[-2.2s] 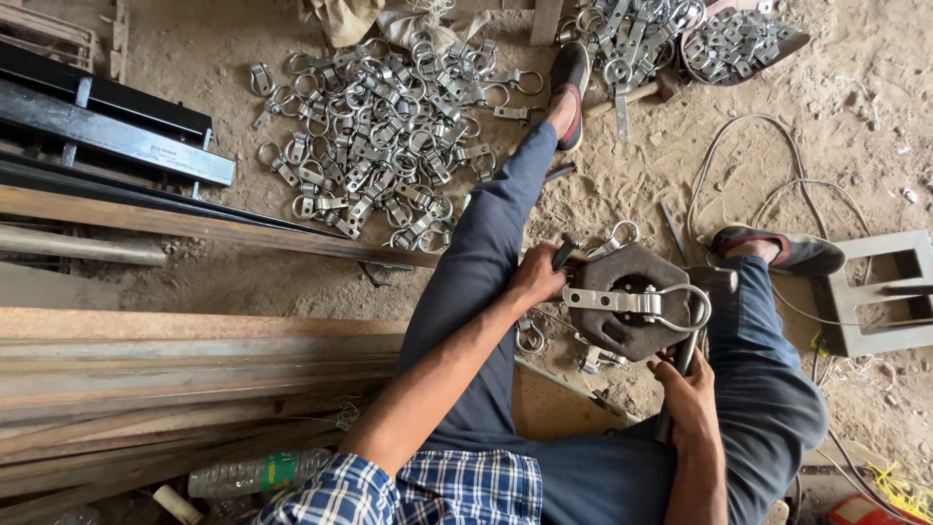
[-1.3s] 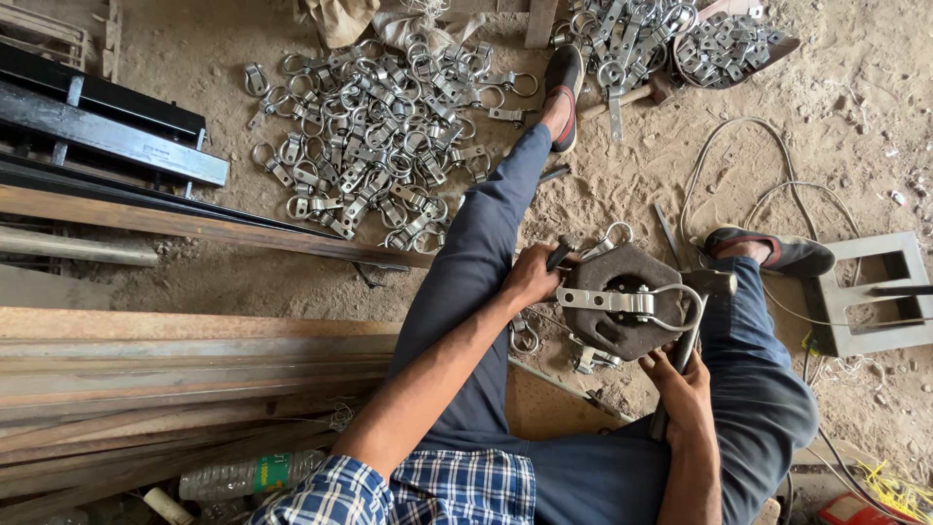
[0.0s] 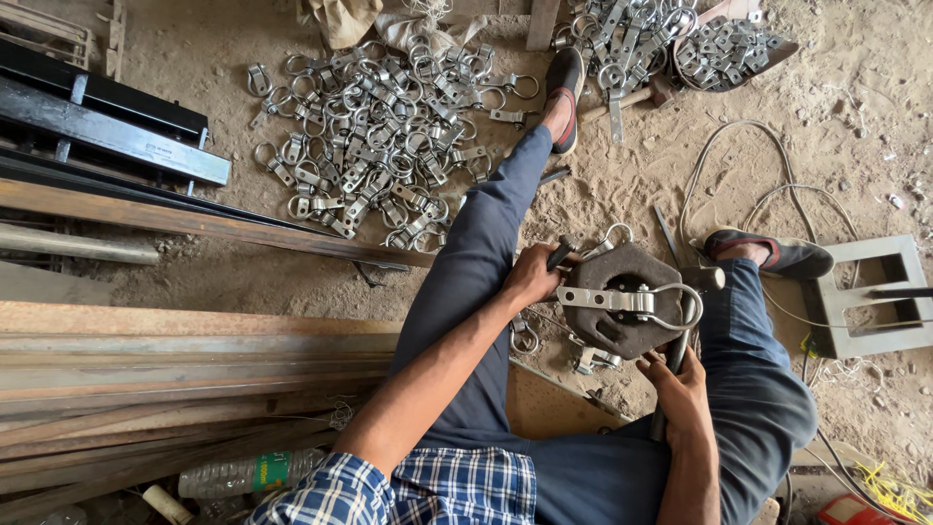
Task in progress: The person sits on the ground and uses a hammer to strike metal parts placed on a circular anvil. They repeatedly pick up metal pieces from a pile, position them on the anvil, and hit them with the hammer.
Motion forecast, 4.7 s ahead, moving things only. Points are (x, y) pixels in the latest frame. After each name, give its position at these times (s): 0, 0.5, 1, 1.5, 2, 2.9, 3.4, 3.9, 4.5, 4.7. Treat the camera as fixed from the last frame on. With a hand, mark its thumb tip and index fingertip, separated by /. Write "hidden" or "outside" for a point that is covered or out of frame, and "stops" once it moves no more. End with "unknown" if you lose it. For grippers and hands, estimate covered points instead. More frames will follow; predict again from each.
metal-handled hammer: (679, 343) (679, 342) (681, 342) (679, 342) (680, 342) (678, 343) (678, 343) (679, 342) (676, 350) (657, 357)
left hand: (555, 275)/(578, 260) (555, 275)/(578, 259) (554, 276)/(578, 258) (553, 277)/(578, 259) (553, 277)/(579, 258) (553, 275)/(577, 258) (552, 275)/(576, 258) (553, 275)/(577, 259) (557, 271)/(561, 261) (554, 269)/(557, 255)
right hand: (648, 365)/(656, 332) (646, 364)/(653, 335) (649, 362)/(655, 333) (644, 360)/(654, 333) (647, 360)/(655, 332) (644, 361)/(653, 333) (646, 363)/(653, 331) (648, 365)/(654, 332) (648, 361)/(651, 350) (638, 366)/(634, 361)

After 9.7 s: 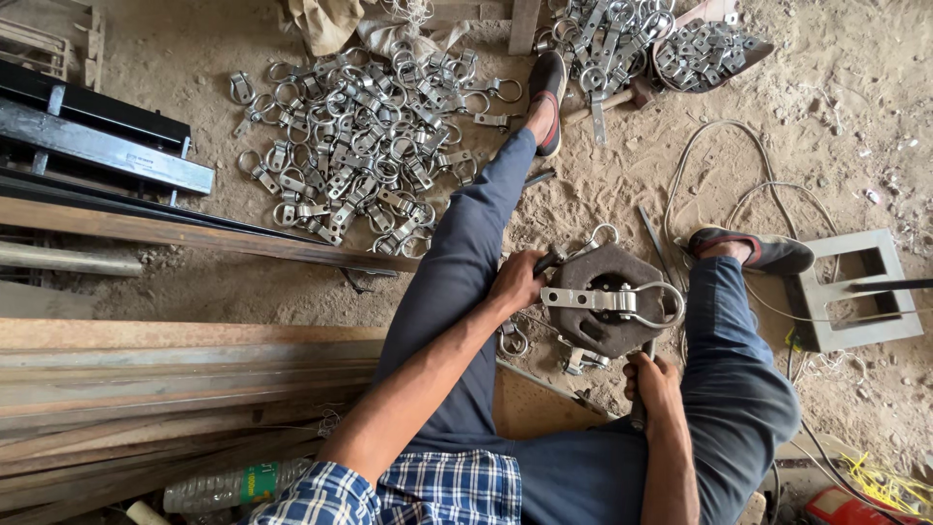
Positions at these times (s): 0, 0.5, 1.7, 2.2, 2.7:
dark steel punch: (545, 261) (549, 261) (527, 247) (555, 274) (522, 275)
left hand: (544, 273)/(545, 270) (536, 276)/(546, 259) (536, 255)/(548, 250) (573, 279)/(575, 264) (545, 278)/(535, 272)
right hand: (635, 355)/(628, 361) (630, 349)/(625, 364) (640, 341)/(633, 358) (632, 328)/(628, 348) (638, 337)/(631, 352)

